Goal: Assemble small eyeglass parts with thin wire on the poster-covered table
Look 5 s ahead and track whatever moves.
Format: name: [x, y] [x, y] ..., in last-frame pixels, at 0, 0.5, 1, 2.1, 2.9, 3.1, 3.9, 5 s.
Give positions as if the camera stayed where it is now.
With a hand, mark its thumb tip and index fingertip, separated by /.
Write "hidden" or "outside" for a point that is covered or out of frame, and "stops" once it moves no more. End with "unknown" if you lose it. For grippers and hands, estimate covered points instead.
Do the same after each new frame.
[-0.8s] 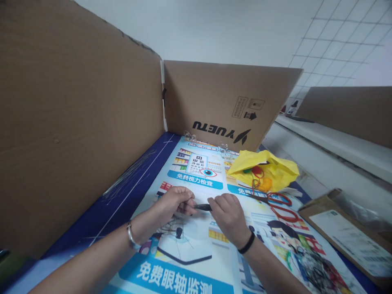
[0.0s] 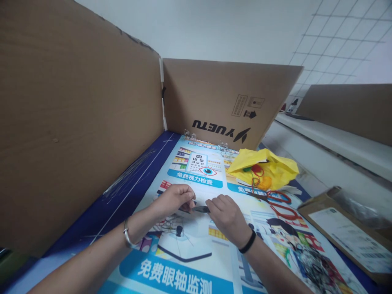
thin silver wire piece: [194, 204] [193, 206] [191, 205] [192, 209] [195, 204] [196, 205] [191, 194] hidden
left hand: [197, 194]/[194, 200] [194, 198]/[195, 206] [196, 191]/[194, 197] [195, 198]/[195, 205] [196, 197]/[195, 204] [197, 198]/[197, 204] [189, 191]/[191, 198] [170, 210]/[171, 213]
right hand: [209, 206]/[208, 208] [205, 211]/[208, 214] [208, 205]/[206, 205] [205, 209]/[204, 210] [207, 209]/[207, 214] [207, 211]/[206, 216] [204, 214]/[202, 215] [204, 213]/[201, 213]

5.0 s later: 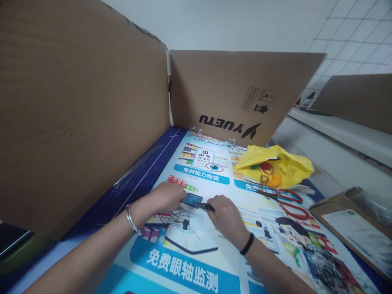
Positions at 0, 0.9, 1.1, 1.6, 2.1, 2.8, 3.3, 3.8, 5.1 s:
small dark pliers: [208, 207] [205, 206] [206, 205] [211, 203] [217, 200] [216, 198] [214, 200] [212, 203] [210, 204]
thin silver wire piece: hidden hidden hidden [195, 201] [208, 198] [203, 193] [201, 196] stops
left hand: [177, 204]/[178, 207] [179, 206]/[178, 211] [185, 208]/[185, 216] [186, 208]/[193, 210] [207, 196]/[208, 194] [203, 186]/[202, 183] [201, 186]/[201, 187] [203, 189]/[201, 189] [200, 185]/[199, 185]
right hand: [211, 208]/[208, 208] [210, 209]/[209, 209] [210, 209]/[209, 209] [209, 206]/[207, 205] [208, 203]/[209, 209] [218, 198]/[215, 198] [218, 198]/[216, 199] [217, 200]/[214, 197] [215, 200]/[212, 198]

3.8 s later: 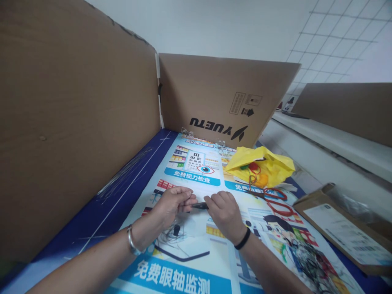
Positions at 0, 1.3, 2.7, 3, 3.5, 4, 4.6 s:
small dark pliers: [203, 206] [201, 207] [196, 211] stops
thin silver wire piece: [192, 203] [190, 201] [192, 206] [192, 206] [195, 204] [197, 204] [177, 181]
left hand: [193, 193]/[192, 193] [191, 189]/[190, 189] [197, 196]/[195, 196] [196, 196]/[195, 195] [197, 195]/[196, 194] [198, 200]/[202, 200] [179, 181]/[180, 180]
right hand: [208, 202]/[205, 200] [206, 203]/[203, 201] [202, 208]/[199, 206] [201, 208]/[199, 207] [204, 207]/[203, 211] [205, 211]/[202, 215] [203, 211]/[200, 212]

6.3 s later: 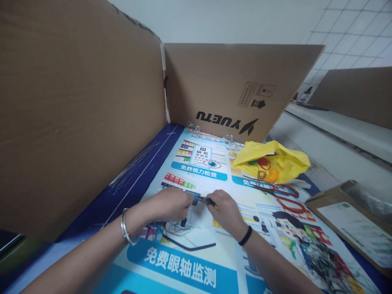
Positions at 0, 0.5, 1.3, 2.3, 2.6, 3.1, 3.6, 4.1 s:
small dark pliers: [208, 201] [217, 195] [217, 194] [214, 194] [213, 198] [210, 201] stops
thin silver wire piece: hidden [198, 195] [206, 191] [208, 193] [202, 190] [198, 196] stops
left hand: [185, 207]/[186, 211] [192, 198]/[194, 201] [203, 189]/[204, 192] [206, 190]/[212, 191] [198, 182]/[202, 184] [198, 184]/[200, 189] stops
right hand: [211, 203]/[205, 202] [210, 196]/[209, 199] [208, 197]/[209, 202] [206, 196]/[206, 203] [209, 198]/[207, 201] [215, 196]/[212, 193] stops

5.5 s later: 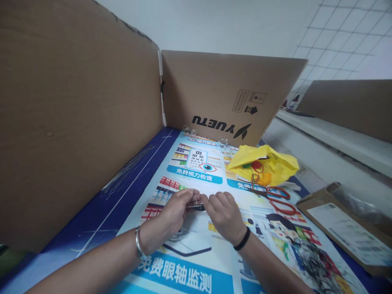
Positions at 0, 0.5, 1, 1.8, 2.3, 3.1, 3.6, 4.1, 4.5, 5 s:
thin silver wire piece: [197, 203] [197, 203] [197, 203] [201, 204] [201, 204] [178, 185] hidden hidden hidden hidden
left hand: [197, 191]/[199, 195] [199, 193]/[200, 197] [199, 193]/[200, 198] [201, 198]/[208, 201] [201, 197]/[207, 203] [177, 186]/[179, 187] [157, 205]/[159, 208] [158, 208]/[160, 211] [173, 207]/[175, 209] [180, 204]/[185, 205]
right hand: [207, 202]/[203, 198] [205, 202]/[202, 197] [206, 202]/[203, 200] [209, 212]/[206, 212] [207, 212]/[204, 211] [205, 210]/[201, 211] [204, 210]/[201, 210] [204, 210]/[201, 210] [199, 210]/[195, 210] [195, 210]/[197, 217]

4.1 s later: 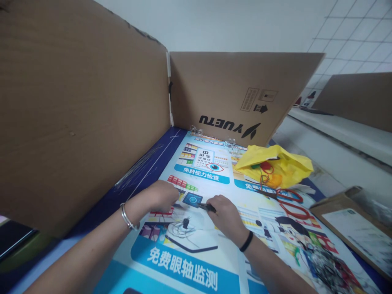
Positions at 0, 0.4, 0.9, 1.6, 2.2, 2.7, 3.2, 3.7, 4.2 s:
small dark pliers: [209, 207] [210, 208] [211, 207] [217, 198] [218, 200] [213, 203] stops
left hand: [166, 204]/[167, 208] [180, 204]/[182, 206] [187, 202]/[192, 203] [205, 196]/[209, 198] [202, 186]/[204, 190] [201, 188]/[199, 192] [202, 189]/[200, 194] [203, 187]/[202, 192] [203, 188]/[205, 190]
right hand: [211, 209]/[207, 209] [206, 209]/[202, 208] [202, 208]/[203, 215] [207, 201]/[207, 206] [211, 199]/[210, 202] [217, 198]/[215, 195] [216, 199]/[214, 194] [217, 199]/[215, 197] [216, 203]/[215, 206]

